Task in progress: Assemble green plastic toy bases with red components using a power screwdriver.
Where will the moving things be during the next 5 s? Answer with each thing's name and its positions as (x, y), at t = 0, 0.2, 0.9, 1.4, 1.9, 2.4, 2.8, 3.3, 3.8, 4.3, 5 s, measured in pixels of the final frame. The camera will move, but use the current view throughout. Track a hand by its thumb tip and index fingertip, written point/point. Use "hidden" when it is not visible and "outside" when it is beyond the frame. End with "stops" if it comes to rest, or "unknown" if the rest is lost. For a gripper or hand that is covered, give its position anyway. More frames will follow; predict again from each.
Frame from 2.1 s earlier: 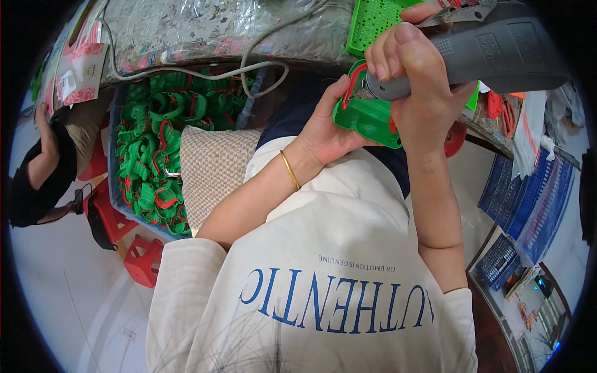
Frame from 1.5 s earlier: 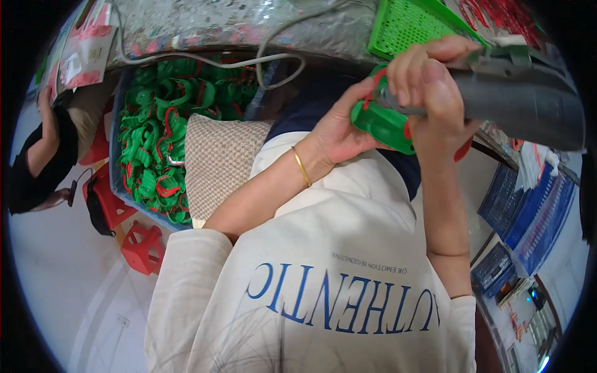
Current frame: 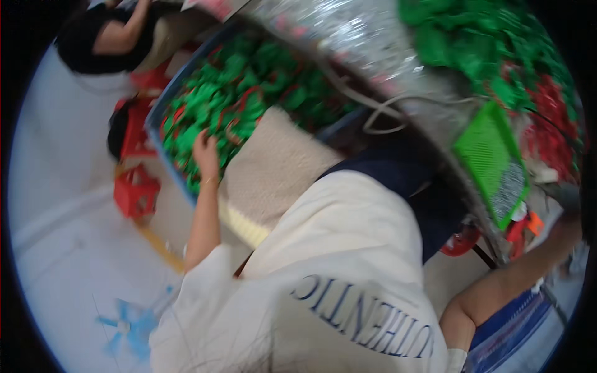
green plastic toy base: (437, 45) (437, 45) (440, 51) (448, 72) (482, 142) (456, 131) (448, 113) (454, 93) (476, 123) (482, 122) (488, 128)
red U-shaped toothed piece: hidden (493, 103) (493, 103) (493, 103) (493, 103) (489, 96) (495, 55) (473, 74) (470, 92) (482, 93) (480, 99)
left hand: (211, 137)/(207, 131) (214, 106)/(206, 97) (422, 41)/(410, 22) (409, 48)/(403, 42) (456, 105)/(472, 115) (428, 100)/(458, 122) (419, 90)/(447, 105) (427, 82)/(450, 90) (449, 100)/(468, 111) (465, 114)/(466, 101) (478, 128)/(471, 102)

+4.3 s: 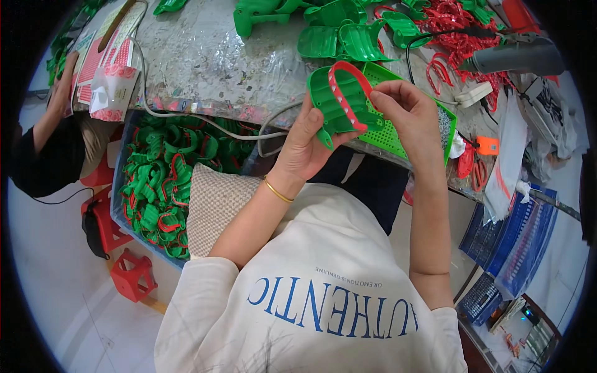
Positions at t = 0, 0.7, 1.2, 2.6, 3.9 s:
gray power screwdriver: (518, 59) (518, 59) (518, 59) (517, 55) (434, 87)
green plastic toy base: (340, 103) (344, 107) (343, 114) (366, 168) (356, 174)
red U-shaped toothed piece: (341, 66) (348, 70) (346, 76) (375, 138) (364, 146)
left hand: (316, 108)/(331, 83) (332, 115)/(334, 82) (346, 127)/(337, 82) (349, 154)/(384, 156) (341, 158)/(374, 167)
right hand: (373, 96)/(373, 92) (374, 101)/(375, 98) (373, 104)/(375, 103) (516, 58)/(512, 44) (398, 70)/(403, 66)

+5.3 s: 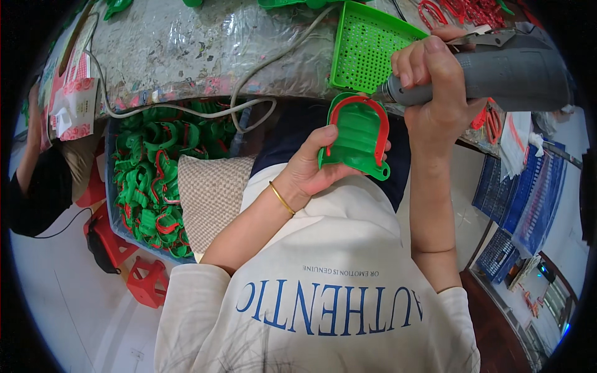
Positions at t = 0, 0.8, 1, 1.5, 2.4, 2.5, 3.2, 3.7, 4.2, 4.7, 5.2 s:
gray power screwdriver: (485, 76) (459, 23) (442, 14) (432, 17) (496, 127) (496, 129) (483, 131) (473, 140) (482, 154) (474, 31) (444, 12)
green plastic toy base: (355, 136) (354, 136) (353, 135) (350, 131) (345, 132) (344, 132) (343, 130) (343, 130) (344, 139) (347, 137) (341, 134)
red U-shaped toothed piece: (359, 99) (358, 101) (357, 99) (353, 96) (346, 95) (345, 94) (343, 92) (342, 93) (344, 102) (350, 102) (343, 97)
left hand: (334, 122)/(373, 118) (334, 123)/(370, 119) (332, 121)/(371, 121) (329, 117)/(369, 117) (321, 121)/(363, 115) (317, 120)/(362, 114) (316, 123)/(356, 110) (314, 123)/(357, 113) (315, 124)/(356, 120) (319, 125)/(364, 119) (304, 108)/(360, 116)
right hand: (434, 44)/(433, 27) (404, 4)/outside (389, 1)/outside (386, 1)/outside (463, 92)/(458, 65) (462, 93)/(456, 65) (439, 105)/(435, 76) (430, 111)/(428, 92) (428, 136)/(433, 110) (422, 6)/outside outside

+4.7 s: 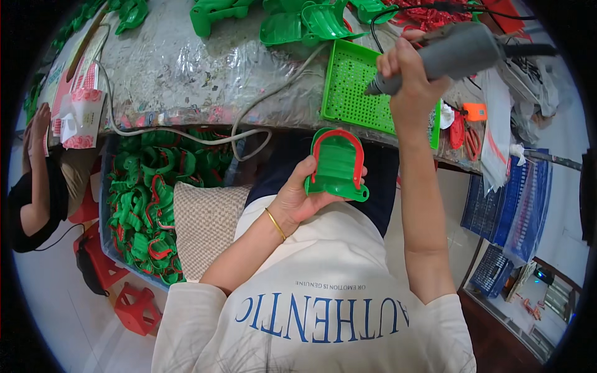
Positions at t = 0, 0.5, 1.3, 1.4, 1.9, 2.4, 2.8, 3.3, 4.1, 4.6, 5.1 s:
gray power screwdriver: (443, 58) (418, 44) (415, 49) (424, 53) (413, 131) (403, 141) (398, 156) (523, 89) (477, 65) (501, 34) (493, 7)
green plastic toy base: (336, 165) (330, 162) (324, 161) (324, 160) (335, 165) (336, 168) (336, 171) (315, 159) (143, 229) hidden hidden
red U-shaped toothed piece: (338, 132) (331, 129) (326, 128) (325, 127) (325, 127) (323, 132) (321, 136) (313, 121) (130, 217) hidden hidden
left hand: (311, 154)/(350, 148) (297, 140)/(347, 145) (291, 139)/(341, 143) (292, 137)/(342, 141) (301, 135)/(345, 138) unknown
right hand: (399, 42)/(404, 32) (376, 34)/(382, 31) (376, 38)/(381, 32) (387, 36)/(393, 30) (364, 103)/(362, 77) (369, 132)/(367, 97) (352, 137)/(346, 116) (507, 59)/(497, 36) (489, 26)/(483, 21) (476, 40)/(482, 31) (446, 124)/(451, 106)

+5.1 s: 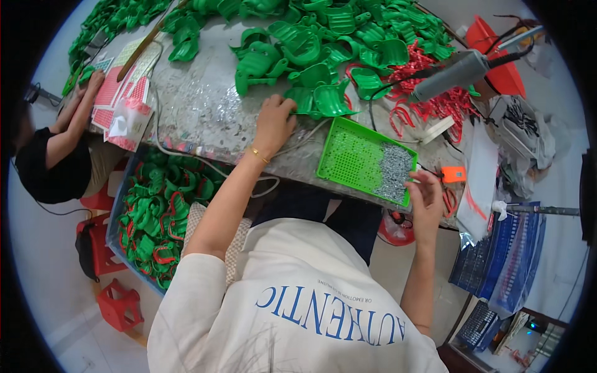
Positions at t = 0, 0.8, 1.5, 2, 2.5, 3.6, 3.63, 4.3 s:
green plastic toy base: (300, 101) (345, 174) (289, 157) (287, 160) (288, 158) (325, 171) (325, 171) (326, 161)
red U-shaped toothed piece: (348, 101) (348, 101) (348, 101) (330, 96) (319, 60) (309, 149) (309, 150) (336, 132)
left hand: (293, 119)/(294, 107) (314, 177)/(322, 163) (262, 148)/(297, 142) (263, 153)/(294, 147) (265, 157)/(293, 144) (304, 152)/(330, 149) (305, 152)/(330, 150) (309, 159)/(322, 142)
right hand: (412, 186)/(419, 172) (356, 164)/(349, 150) (356, 109)/(357, 98) (328, 108)/(340, 97) (337, 96)/(339, 88) (326, 145)/(323, 137) (326, 146)/(323, 137) (351, 149)/(349, 144)

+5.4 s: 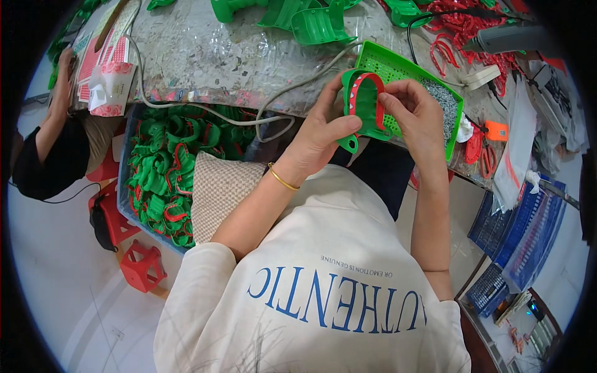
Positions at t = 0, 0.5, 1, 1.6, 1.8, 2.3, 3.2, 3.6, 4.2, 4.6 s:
gray power screwdriver: (518, 38) (518, 38) (518, 38) (518, 65) (475, 66) (442, 58) (474, 92) (464, 114) (464, 123) (461, 119)
green plastic toy base: (362, 108) (351, 120) (365, 149) (364, 156) (362, 159) (358, 156) stops
red U-shaped toothed piece: (368, 76) (358, 82) (374, 115) (374, 124) (372, 130) (366, 126) (362, 124) stops
left hand: (360, 119)/(352, 76) (318, 101)/(378, 105) (338, 134)/(385, 137) (345, 138)/(386, 149) (343, 142)/(383, 152) (338, 139)/(378, 148) stops
right hand: (383, 97)/(385, 93) (386, 112)/(380, 87) (508, 76)/(514, 65) (487, 40)/(479, 23) (431, 42)/(436, 34) (399, 42)/(403, 39) (438, 64)/(438, 54) (421, 91)/(422, 74) stops

